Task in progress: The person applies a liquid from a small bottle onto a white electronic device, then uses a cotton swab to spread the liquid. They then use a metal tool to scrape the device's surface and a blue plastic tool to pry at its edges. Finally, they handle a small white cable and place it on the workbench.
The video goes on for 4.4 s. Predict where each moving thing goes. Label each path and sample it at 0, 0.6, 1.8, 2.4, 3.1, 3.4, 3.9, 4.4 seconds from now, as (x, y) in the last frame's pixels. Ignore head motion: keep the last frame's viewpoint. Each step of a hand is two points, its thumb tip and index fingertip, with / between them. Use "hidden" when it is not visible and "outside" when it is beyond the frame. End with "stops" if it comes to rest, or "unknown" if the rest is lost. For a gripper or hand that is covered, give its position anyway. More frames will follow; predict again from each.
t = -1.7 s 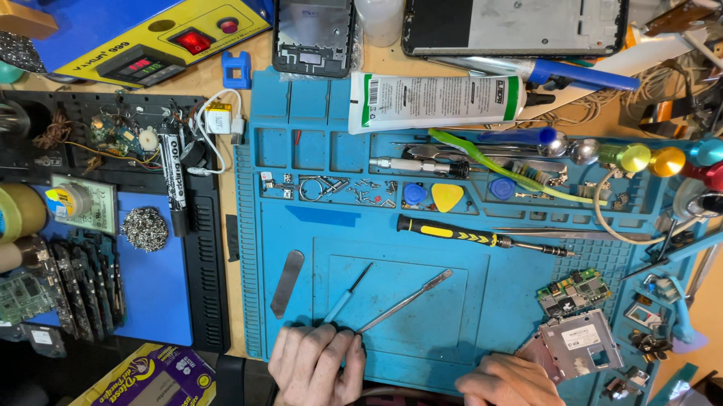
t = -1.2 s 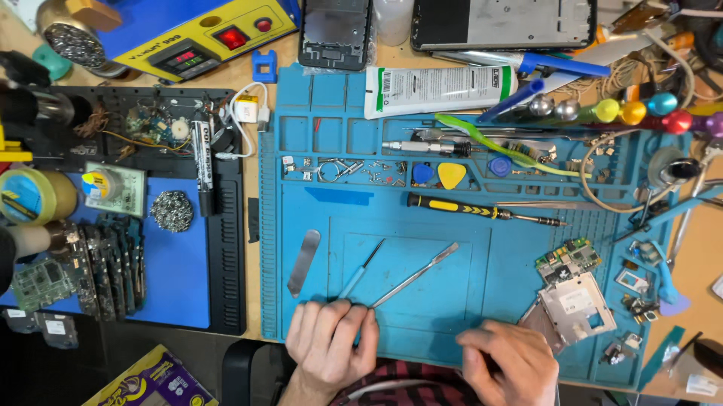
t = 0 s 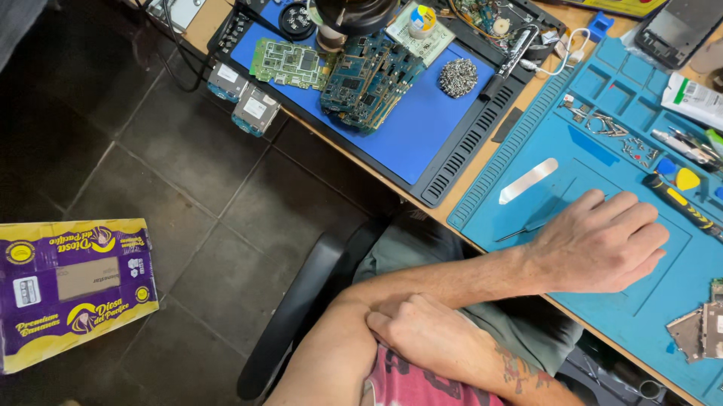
black marker pen: (511, 62) (511, 62) (511, 62) (516, 48) (510, 16) (516, 17) hidden hidden
left hand: (659, 244)/(637, 241) (673, 250)/(656, 251) (302, 73)/(320, 70) (505, 72)/(475, 60) (487, 11)/outside (498, 23)/(500, 14) (553, 29)/(543, 24) (560, 19)/(558, 20)
right hand: (385, 334)/(386, 336) (370, 369)/(366, 363) (570, 279)/(557, 282) (579, 283)/(565, 287) stops

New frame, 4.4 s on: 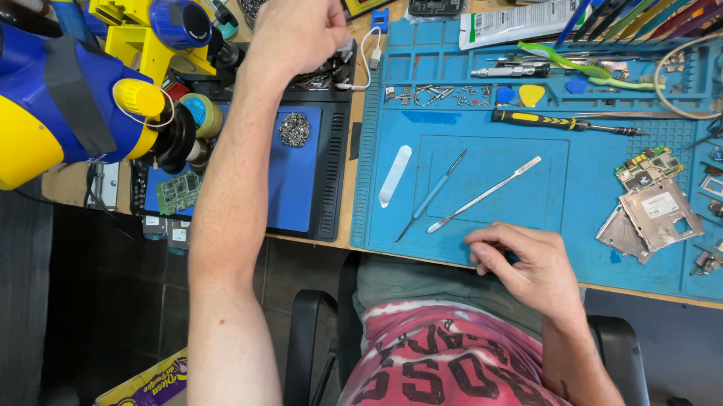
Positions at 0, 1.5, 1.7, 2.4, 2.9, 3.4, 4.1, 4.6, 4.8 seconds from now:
short white USB cable: (365, 59) (494, 198) (528, 182) (545, 181) (531, 188) (516, 192) (324, 118) (255, 42) (288, 26)
left hand: (341, 38)/(337, 41) (472, 210)/(479, 224) (484, 222)/(483, 240) (476, 234)/(475, 244) (477, 237)/(479, 249) (473, 248)/(470, 237) (391, 213)/(391, 217) (384, 216)/(386, 220) (383, 216)/(385, 218)
right hand: (478, 243)/(470, 248) (481, 239)/(487, 219) (491, 232)/(490, 223) (491, 233)/(485, 236) (495, 235)/(488, 242) (483, 240)/(482, 233) (313, 117)/(344, 115) (253, 59)/(272, 58) (287, 81)/(292, 68)

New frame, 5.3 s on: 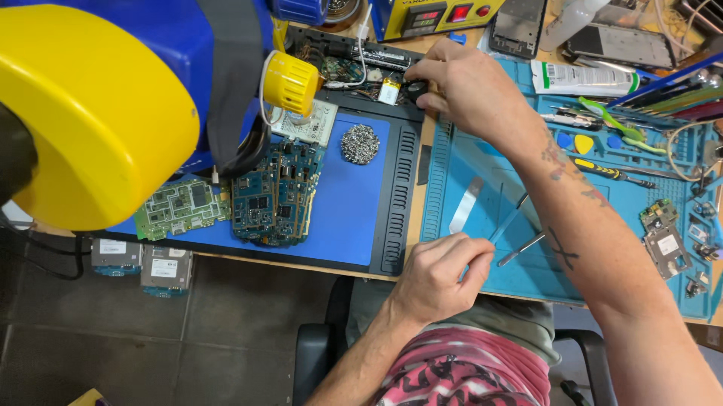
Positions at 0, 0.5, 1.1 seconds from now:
small round black component: (416, 89) (429, 91) (472, 233)
left hand: (482, 248)/(488, 253) (483, 249)/(488, 250) (479, 239)/(473, 216)
right hand: (422, 103)/(411, 73) (442, 87)/(440, 86) (499, 236)/(493, 231)

